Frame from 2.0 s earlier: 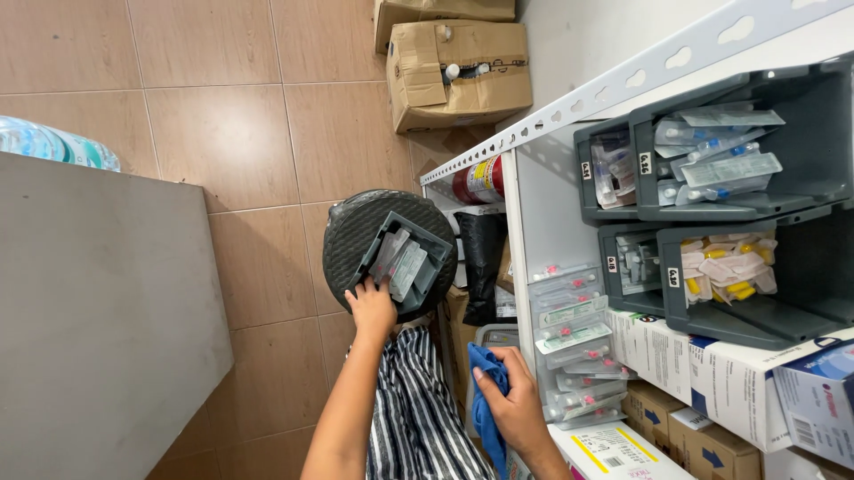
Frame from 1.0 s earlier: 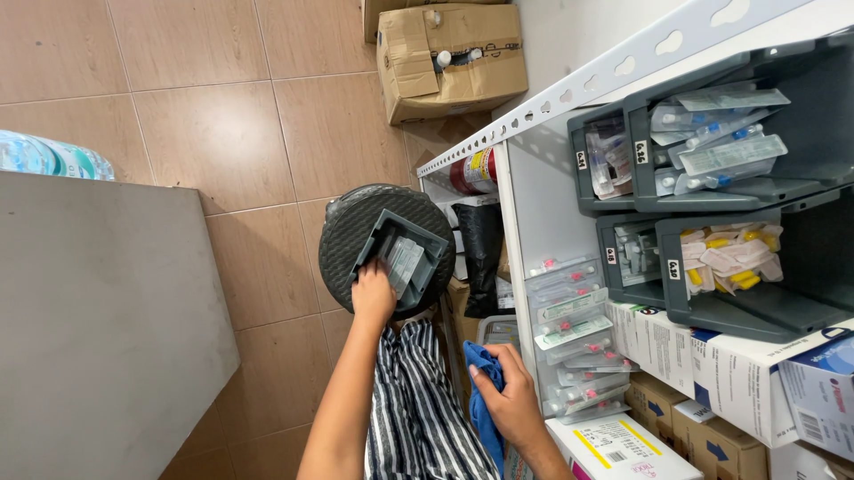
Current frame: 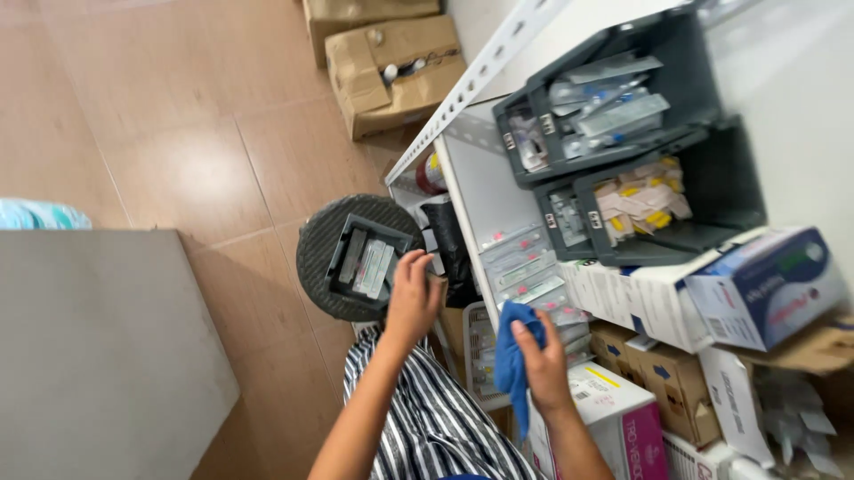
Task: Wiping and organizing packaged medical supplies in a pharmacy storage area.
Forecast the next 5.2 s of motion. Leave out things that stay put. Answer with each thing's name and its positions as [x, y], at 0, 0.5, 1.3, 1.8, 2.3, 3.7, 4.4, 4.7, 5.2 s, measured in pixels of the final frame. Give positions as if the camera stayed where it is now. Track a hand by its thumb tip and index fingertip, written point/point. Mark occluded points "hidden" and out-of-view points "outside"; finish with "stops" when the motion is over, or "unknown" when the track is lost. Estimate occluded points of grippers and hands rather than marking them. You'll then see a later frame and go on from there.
blue cleaning cloth: [515, 349] [613, 373] [585, 360] [567, 377] outside outside outside outside outside
bunch of packaged pink IV cannulas: [518, 260] [518, 260] [525, 238] [507, 342] [272, 467] outside outside outside outside
left hand: [437, 284]/[430, 258] [521, 270]/[523, 219] [519, 260]/[512, 241] [517, 412]/[516, 372] outside/[302, 478] outside outside outside outside
right hand: [516, 328]/[518, 313] [626, 350]/[623, 335] [595, 334]/[590, 320] [556, 373]/[615, 316] outside/[383, 428] outside outside outside outside

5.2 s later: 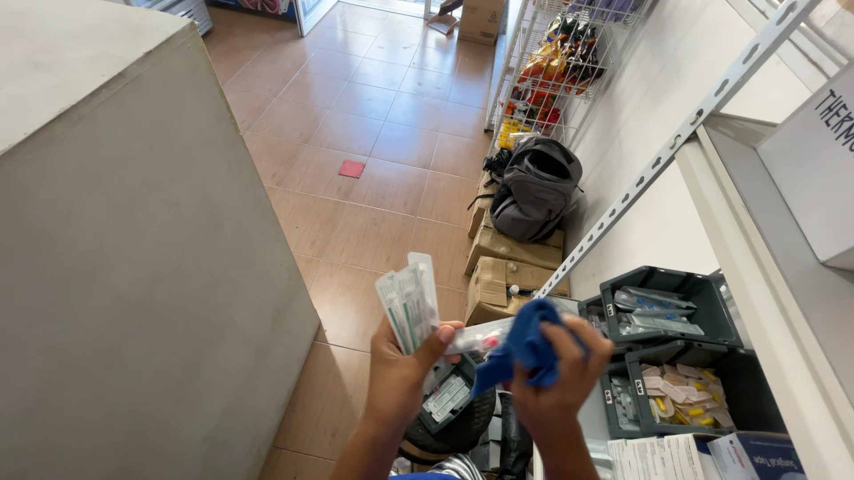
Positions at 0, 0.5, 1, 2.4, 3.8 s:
blue cleaning cloth: [527, 347] [541, 346] [509, 354] [499, 359] [475, 359]
bunch of packaged pink IV cannulas: [414, 307] [430, 326] [433, 316] [428, 318] [438, 320]
left hand: [451, 329]/[442, 316] [471, 344]/[460, 327] [463, 334]/[453, 319] [462, 336]/[453, 321] [464, 342]/[452, 321]
right hand: [523, 344]/[547, 326] [539, 329]/[556, 313] [519, 338]/[530, 320] [505, 341]/[516, 327] [484, 355]/[496, 329]

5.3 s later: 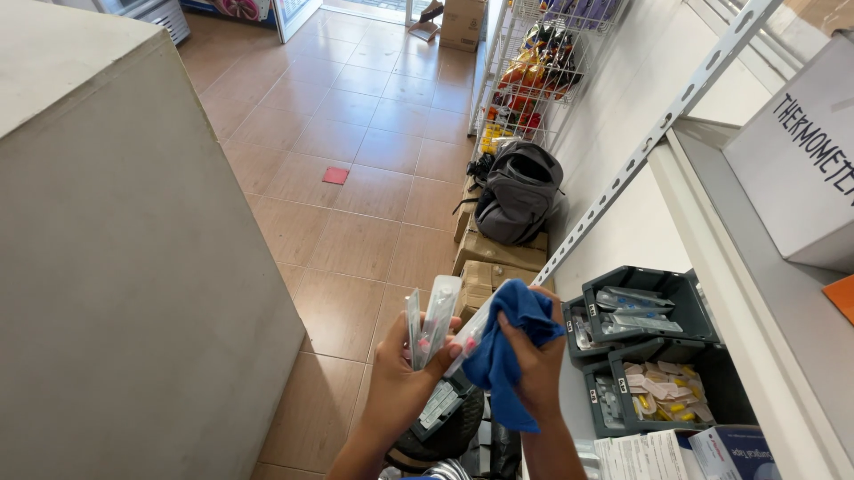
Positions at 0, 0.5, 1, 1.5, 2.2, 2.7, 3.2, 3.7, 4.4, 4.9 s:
blue cleaning cloth: [514, 340] [495, 346] [496, 345] [507, 341] [529, 359] [502, 378] [450, 390] [507, 419] [512, 366] [475, 351]
bunch of packaged pink IV cannulas: [434, 324] [439, 332] [441, 332] [438, 343] [472, 351] [454, 339] [391, 300] [424, 357] [452, 332] [462, 321]
left hand: [459, 343]/[445, 321] [460, 351]/[447, 336] [462, 348]/[452, 332] [461, 356]/[448, 341] [473, 364]/[460, 340] [476, 355]/[465, 346] [406, 305]/[401, 301] [433, 372]/[421, 374] [459, 352]/[445, 325] [475, 380]/[466, 315]
right hand: [502, 318]/[524, 291] [481, 335]/[493, 305] [480, 339]/[491, 309] [496, 325]/[508, 305] [512, 329]/[518, 310] [496, 356]/[514, 336] [448, 379]/[458, 365] [509, 403]/[513, 401] [511, 348]/[528, 336] [449, 388]/[500, 332]

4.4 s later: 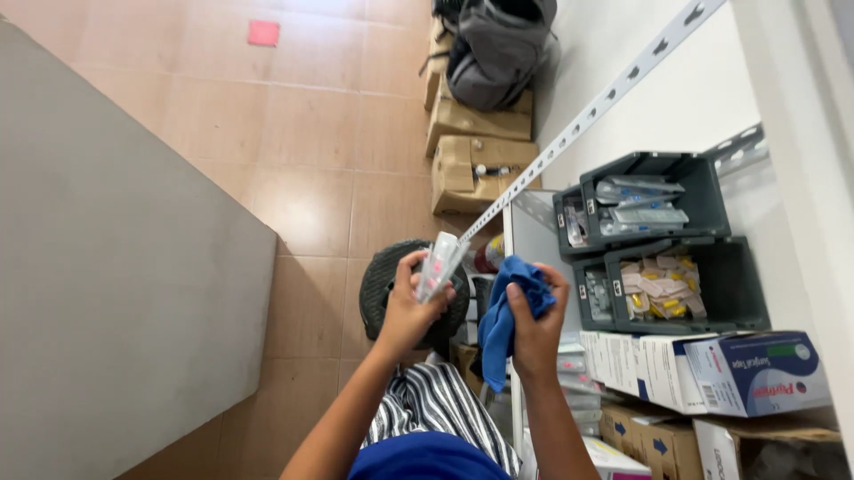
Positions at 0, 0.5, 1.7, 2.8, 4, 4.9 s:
blue cleaning cloth: [512, 307] [476, 337] [506, 368] [462, 360] [497, 336] [470, 355]
bunch of packaged pink IV cannulas: [439, 267] [456, 299] [445, 335] [421, 302] [433, 325] [420, 340]
left hand: [449, 290]/[429, 258] [479, 376]/[461, 287] [491, 430]/[453, 301] [440, 337]/[426, 298] [453, 336]/[441, 347] [445, 349]/[437, 345]
right hand: [511, 287]/[531, 269] [445, 379]/[512, 317] [499, 384]/[530, 335] [455, 395]/[484, 321] [475, 336]/[515, 312] [462, 366]/[492, 334]

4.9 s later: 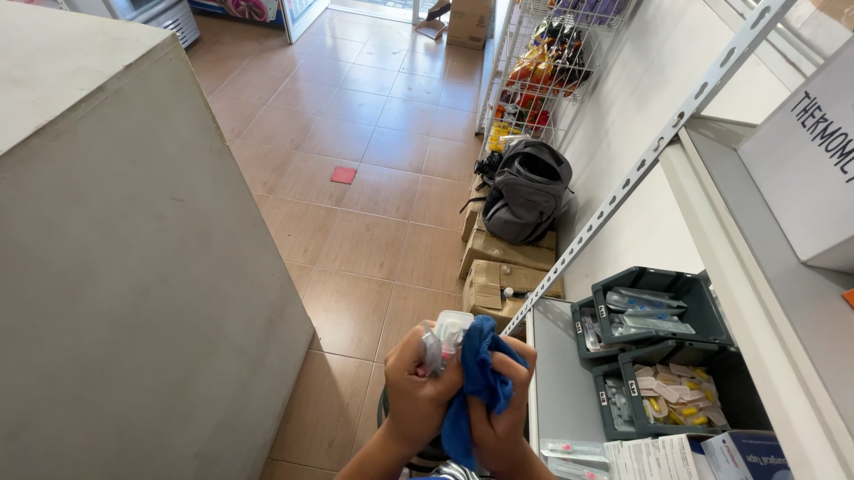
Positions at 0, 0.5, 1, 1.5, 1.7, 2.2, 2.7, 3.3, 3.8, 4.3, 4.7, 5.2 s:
blue cleaning cloth: [482, 373] [491, 359] [500, 350] [493, 358] [506, 358] [497, 359] [458, 393] [480, 353] [475, 357] [462, 366] [495, 390] [520, 407]
bunch of packaged pink IV cannulas: [446, 343] [449, 337] [460, 342] [423, 327] [422, 330] [435, 323] [387, 311] [439, 302] [442, 294] [420, 289] [414, 302] [442, 337]
left hand: [463, 350]/[458, 349] [468, 349]/[458, 354] [474, 352]/[464, 348] [456, 338]/[451, 328] [449, 334]/[441, 326] [463, 336]/[458, 329] [420, 316]/[415, 312] [464, 318]/[459, 308] [468, 311]/[462, 305] [445, 299]/[441, 297] [432, 303]/[429, 302] [445, 343]/[436, 347]
right hand: [475, 385]/[499, 355] [489, 370]/[515, 342] [474, 357]/[498, 316] [480, 363]/[497, 328] [494, 364]/[514, 327] [487, 356]/[510, 329] [442, 392]/[461, 365] [470, 364]/[488, 339] [465, 369]/[482, 345] [447, 377]/[470, 353] [478, 391]/[495, 374] [507, 403]/[522, 390]

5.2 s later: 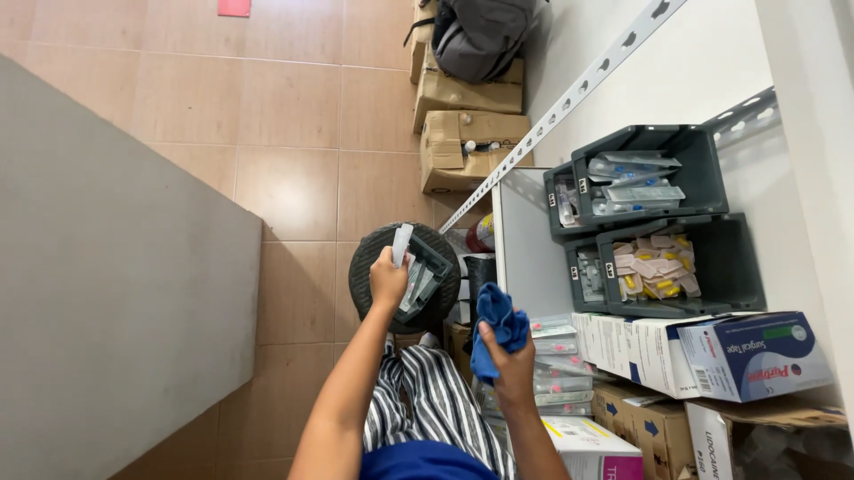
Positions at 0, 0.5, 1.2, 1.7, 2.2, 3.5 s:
blue cleaning cloth: [496, 327] [504, 300] [418, 322] [444, 342] [400, 364] [455, 420]
bunch of packaged pink IV cannulas: [402, 245] [418, 234] [361, 279] [352, 325] [325, 326] [405, 365]
left hand: [407, 253]/[397, 258] [426, 242]/[413, 229] [386, 299]/[374, 261] [380, 329]/[382, 301] [365, 338]/[361, 323] [422, 366]/[413, 349]
right hand: [483, 326]/[498, 306] [491, 298]/[506, 279] [411, 329]/[420, 283] [419, 350]/[439, 296] [406, 378]/[394, 349] [428, 394]/[491, 329]

